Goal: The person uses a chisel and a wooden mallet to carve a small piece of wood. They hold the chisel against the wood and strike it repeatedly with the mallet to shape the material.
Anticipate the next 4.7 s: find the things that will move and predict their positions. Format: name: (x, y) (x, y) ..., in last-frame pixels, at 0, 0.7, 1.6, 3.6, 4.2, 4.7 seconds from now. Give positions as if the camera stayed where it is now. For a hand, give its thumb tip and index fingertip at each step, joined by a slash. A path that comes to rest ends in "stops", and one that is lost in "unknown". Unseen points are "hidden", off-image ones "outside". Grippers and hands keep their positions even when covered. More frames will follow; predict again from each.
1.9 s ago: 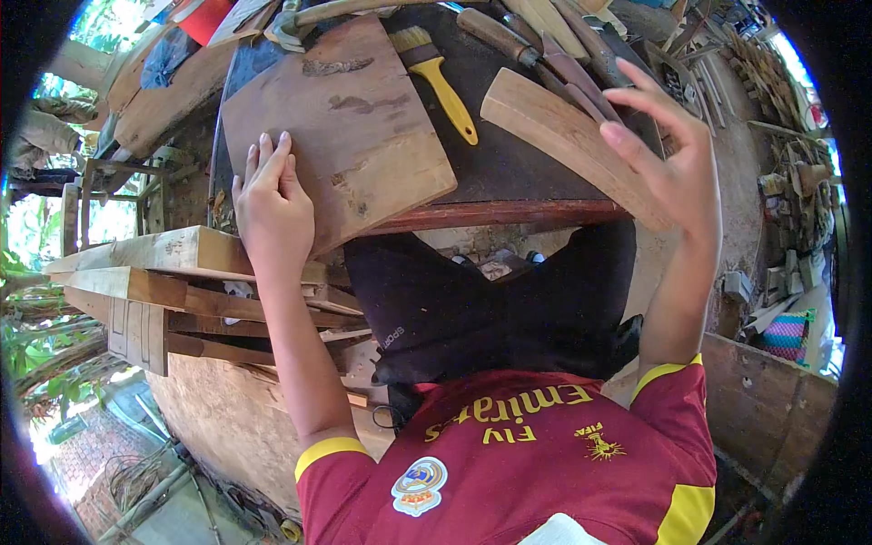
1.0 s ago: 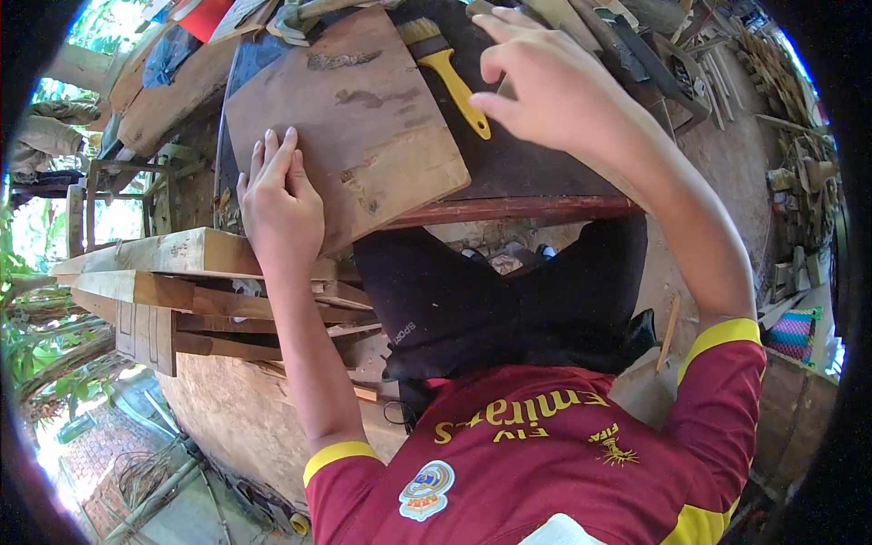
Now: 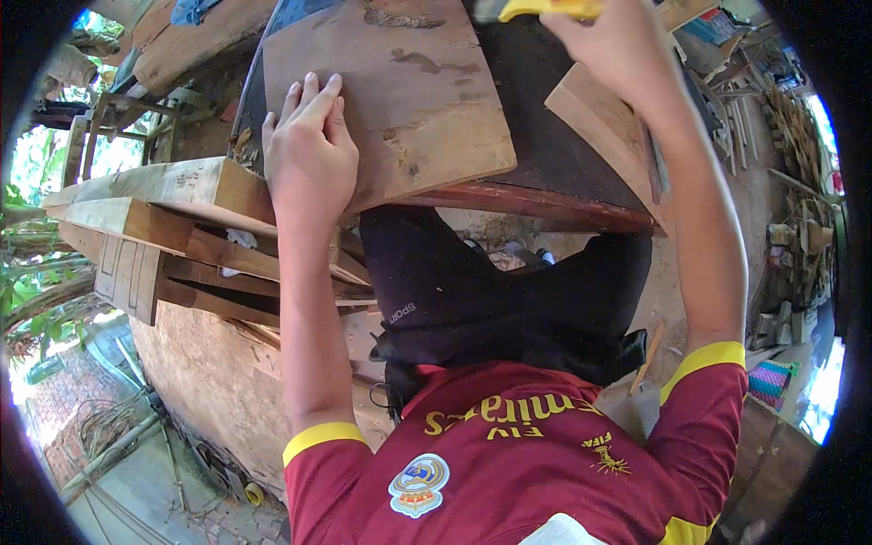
yellow-handled paintbrush: (542, 7) (508, 61) (519, 48) (519, 132) (500, 94) (470, 100)
right hand: (560, 8)/(564, 10) (469, 64)/(489, 80) (492, 51)/(501, 46) (522, 150)/(522, 119) (476, 86)/(477, 80) (461, 91)/(459, 78)

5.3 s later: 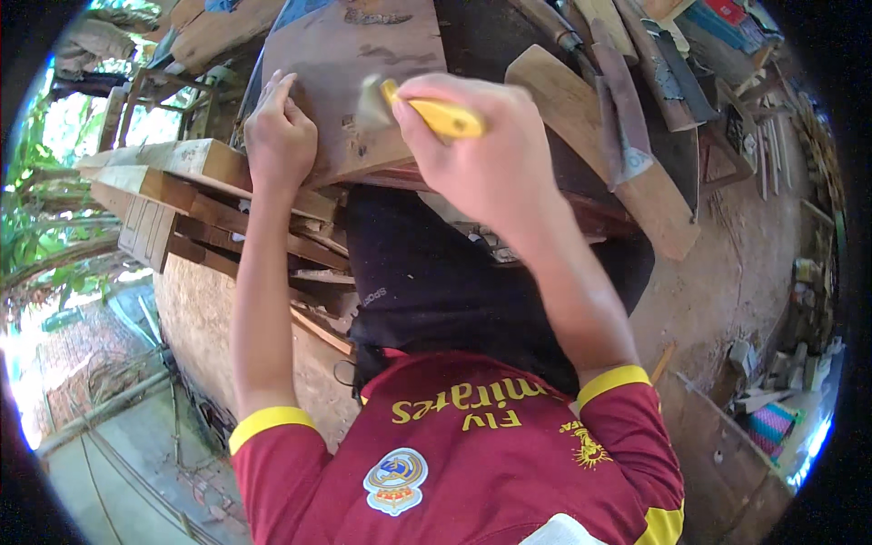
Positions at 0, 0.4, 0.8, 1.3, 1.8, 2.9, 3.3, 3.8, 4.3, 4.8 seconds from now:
yellow-handled paintbrush: (416, 109) (420, 143) (540, 66) (507, 6) (495, 16) stops
wooden block mallet: (606, 147) (606, 147) (606, 147) (606, 147) (606, 147) (606, 147) (606, 147) (585, 114) (604, 115) (669, 151)
chisel with brown wooden handle: (575, 52) (575, 52) (575, 52) (575, 52) (575, 52) (545, 24) (228, 59) (506, 152) (507, 133) (507, 125)
purplish metal chisel: (623, 102) (623, 102) (623, 102) (623, 102) (629, 97) (717, 146) (572, 32) stops
left hand: (285, 96)/(290, 74) (273, 105)/(269, 87) (282, 99)/(275, 84) (304, 92)/(299, 77) (312, 94)/(304, 78) outside unknown
right hand: (413, 96)/(414, 91) (444, 155)/(452, 135) (571, 109)/(577, 85) (517, 21)/outside (627, 176)/(674, 148) (746, 222)/(732, 206) (682, 111)/(691, 92) (607, 179)/(641, 141) (625, 175)/(657, 148) (684, 192)/(697, 175)

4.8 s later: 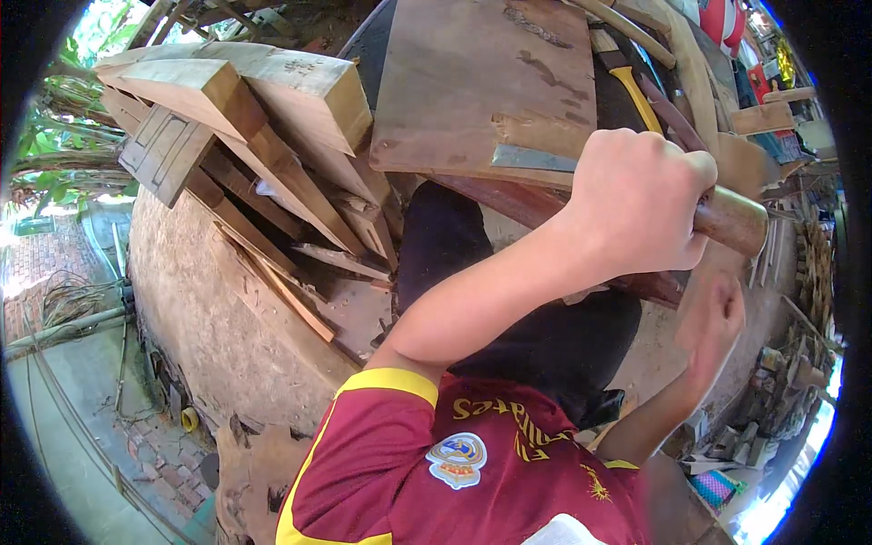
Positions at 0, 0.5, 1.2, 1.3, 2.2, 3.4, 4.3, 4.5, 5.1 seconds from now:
wooden block mallet: (722, 245) (765, 330) (771, 246) (759, 311) (731, 233) (738, 274) (734, 275) (728, 282) (743, 321)
chisel with brown wooden handle: (631, 188) (628, 179) (623, 174) (626, 174) (613, 171) (604, 170) (571, 162) (595, 181) (616, 182)
left hand: (683, 218)/(679, 197) (679, 208)/(672, 188) (680, 207)/(673, 184) (680, 207)/(673, 182) (664, 200)/(659, 175) (649, 196)/(649, 173) (620, 192)/(615, 172) (644, 216)/(642, 196) (666, 209)/(663, 184)
right hand: (718, 277)/(724, 264) (746, 310)/(782, 315) (713, 283)/(764, 279) (740, 289)/(777, 299) (677, 280)/(736, 271) (692, 290)/(738, 298) (675, 297)/(728, 289) (672, 300)/(726, 296) (720, 298)/(765, 311)

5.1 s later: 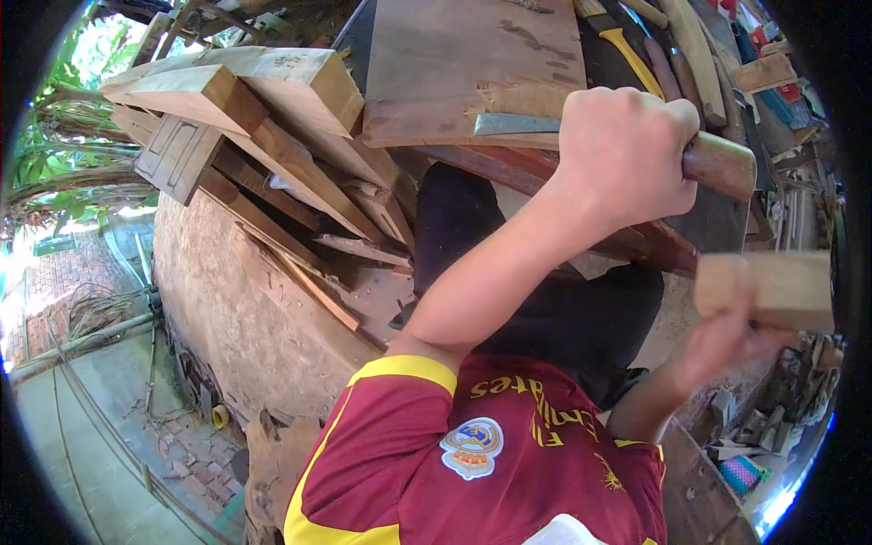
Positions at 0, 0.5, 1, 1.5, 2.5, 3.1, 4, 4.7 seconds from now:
wooden block mallet: (766, 289) (764, 292) (765, 297) (774, 316) (769, 307) (781, 308) (778, 253) (757, 190)
chisel with brown wooden handle: (617, 140) (610, 135) (620, 131) (622, 141) (622, 115) (624, 100) (612, 113) (603, 123)
left hand: (672, 165)/(665, 138) (666, 153)/(661, 125) (687, 156)/(668, 122) (683, 168)/(674, 138) (680, 130)/(667, 96) (690, 117)/(671, 95) (677, 133)/(665, 103) (664, 146)/(659, 121)
right hand: (740, 262)/(788, 278) (745, 269)/(789, 283) (740, 280)/(783, 286) (758, 292)/(805, 301) (749, 281)/(800, 297) (765, 281)/(814, 296) (749, 245)/(788, 248) (711, 253)/(759, 240)

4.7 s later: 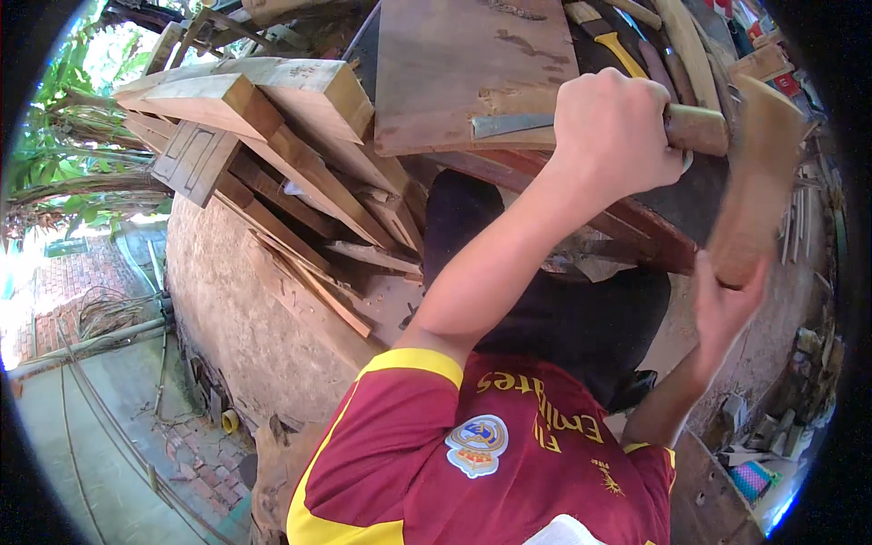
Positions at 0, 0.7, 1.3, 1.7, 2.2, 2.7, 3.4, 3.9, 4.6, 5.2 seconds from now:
wooden block mallet: (756, 184) (728, 189) (752, 238) (762, 272) (763, 242) (738, 207) (726, 198) (747, 259) (753, 281) (761, 279)
chisel with brown wooden handle: (602, 123) (576, 118) (576, 129) (612, 155) (605, 149) (602, 151) (590, 144) (564, 134) (609, 135) (606, 127)
left hand: (661, 142)/(656, 118) (633, 135)/(624, 115) (635, 153)/(627, 136) (666, 184)/(658, 164) (658, 175)/(655, 149) (655, 176)/(651, 151) (643, 159)/(637, 141) (618, 152)/(610, 132) (666, 155)/(657, 140) (662, 147)/(662, 121)
right hand: (713, 248)/(761, 234) (689, 262)/(738, 236) (697, 266)/(748, 256) (716, 287)/(767, 279) (706, 265)/(761, 263) (694, 266)/(753, 264) (679, 267)/(738, 254) (695, 251)/(752, 258) (720, 272)/(774, 278) (733, 255)/(787, 269)

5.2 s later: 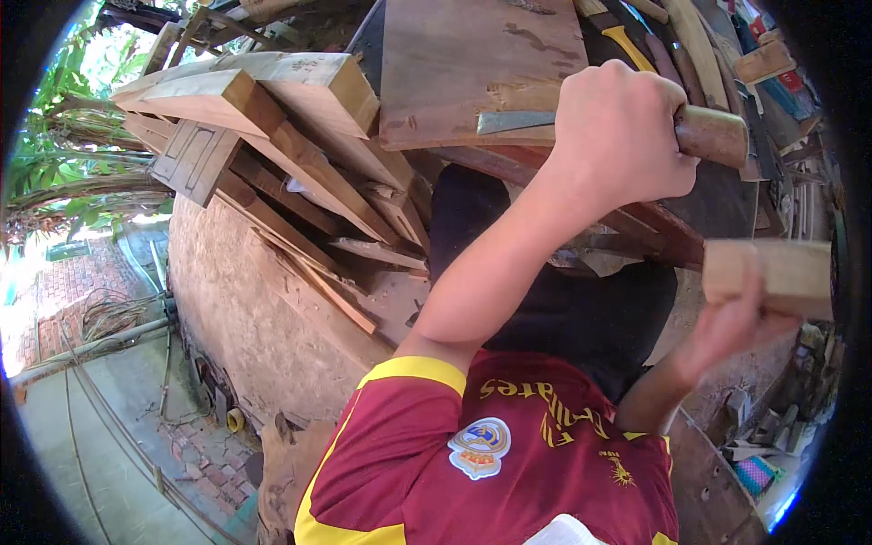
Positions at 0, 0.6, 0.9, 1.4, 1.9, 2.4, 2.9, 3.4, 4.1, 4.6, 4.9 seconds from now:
wooden block mallet: (768, 275) (773, 254) (770, 183) (746, 228) (779, 288) (780, 237) (772, 280) (781, 276) (780, 270) (723, 195) (765, 294)
chisel with brown wooden handle: (614, 124) (609, 129) (584, 115) (570, 121) (610, 128) (578, 126) (607, 123) (616, 120) (609, 124) (571, 119) (575, 133)
left hand: (670, 144)/(670, 117) (662, 152)/(661, 131) (643, 131)/(637, 111) (626, 147)/(620, 127) (666, 148)/(661, 131) (633, 152)/(628, 130) (667, 144)/(660, 123) (671, 138)/(662, 114) (665, 143)/(658, 124) (628, 130)/(623, 112) (631, 164)/(625, 151)
right hand: (740, 251)/(793, 264) (730, 261)/(778, 259) (721, 253)/(769, 237) (690, 265)/(746, 252) (747, 288)/(794, 286) (733, 247)/(784, 243) (743, 266)/(797, 269) (755, 242)/(812, 253) (721, 252)/(777, 237) (689, 278)/(740, 241) (726, 290)/(766, 283)

